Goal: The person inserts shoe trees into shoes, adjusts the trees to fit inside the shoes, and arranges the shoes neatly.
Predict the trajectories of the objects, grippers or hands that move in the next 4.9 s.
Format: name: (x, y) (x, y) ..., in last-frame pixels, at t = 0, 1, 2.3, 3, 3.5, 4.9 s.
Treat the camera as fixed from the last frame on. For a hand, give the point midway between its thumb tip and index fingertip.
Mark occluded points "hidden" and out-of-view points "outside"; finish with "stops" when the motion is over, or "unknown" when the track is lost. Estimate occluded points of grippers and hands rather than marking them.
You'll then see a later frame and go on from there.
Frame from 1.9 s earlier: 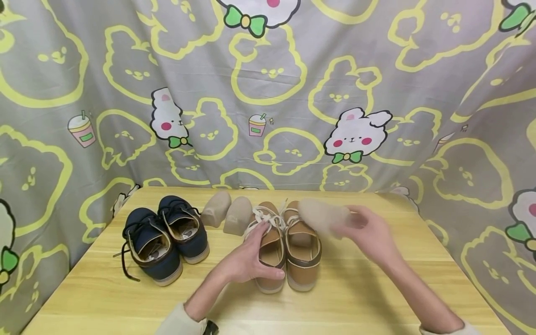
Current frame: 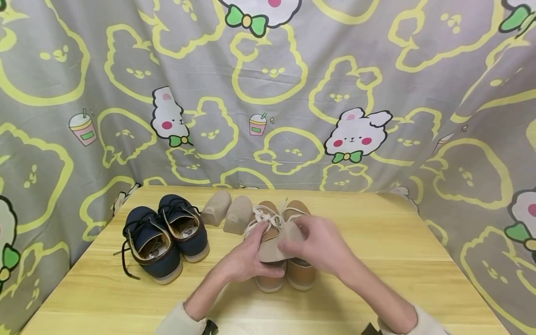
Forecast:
beige shoe tree: (281, 245) (276, 242) (271, 245) stops
right hand: (286, 242) (272, 238) (266, 243) (264, 242) (263, 243) (266, 237)

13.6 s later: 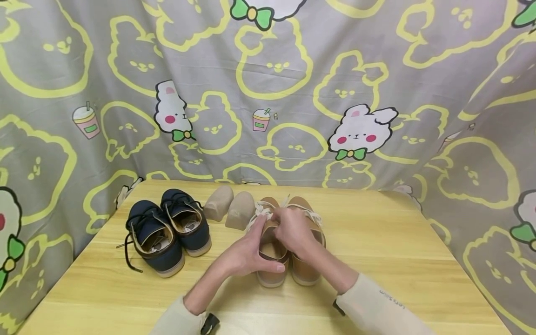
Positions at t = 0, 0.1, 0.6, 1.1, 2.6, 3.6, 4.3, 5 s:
left hand: (275, 240) (275, 240) (275, 239) (274, 239) (274, 239) (271, 230) (257, 221) (256, 225)
right hand: (277, 227) (277, 226) (277, 226) (276, 230) (275, 228) (284, 214) (313, 213) (314, 233)

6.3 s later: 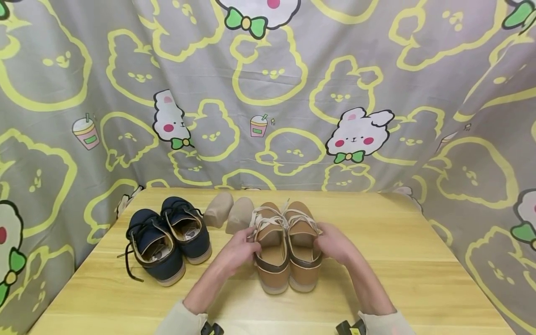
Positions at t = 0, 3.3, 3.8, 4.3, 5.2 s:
brown shoe with white laces: (271, 248) (361, 220) stops
brown shoe with white laces: (303, 247) hidden hidden (393, 222) (393, 222)
left hand: (258, 240) (352, 206) (351, 206) (331, 203) (268, 204)

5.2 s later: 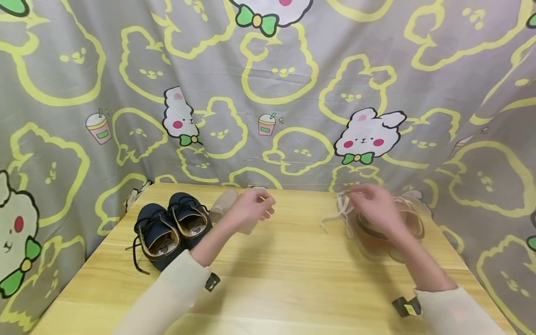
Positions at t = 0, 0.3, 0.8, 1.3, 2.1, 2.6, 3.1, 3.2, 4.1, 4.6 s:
left hand: (274, 204) (253, 207) (214, 205) (165, 201) unknown
right hand: (354, 193) (328, 201) (297, 209) (253, 209) (207, 208) (202, 215) (202, 218) (202, 219) (200, 227) (200, 227)

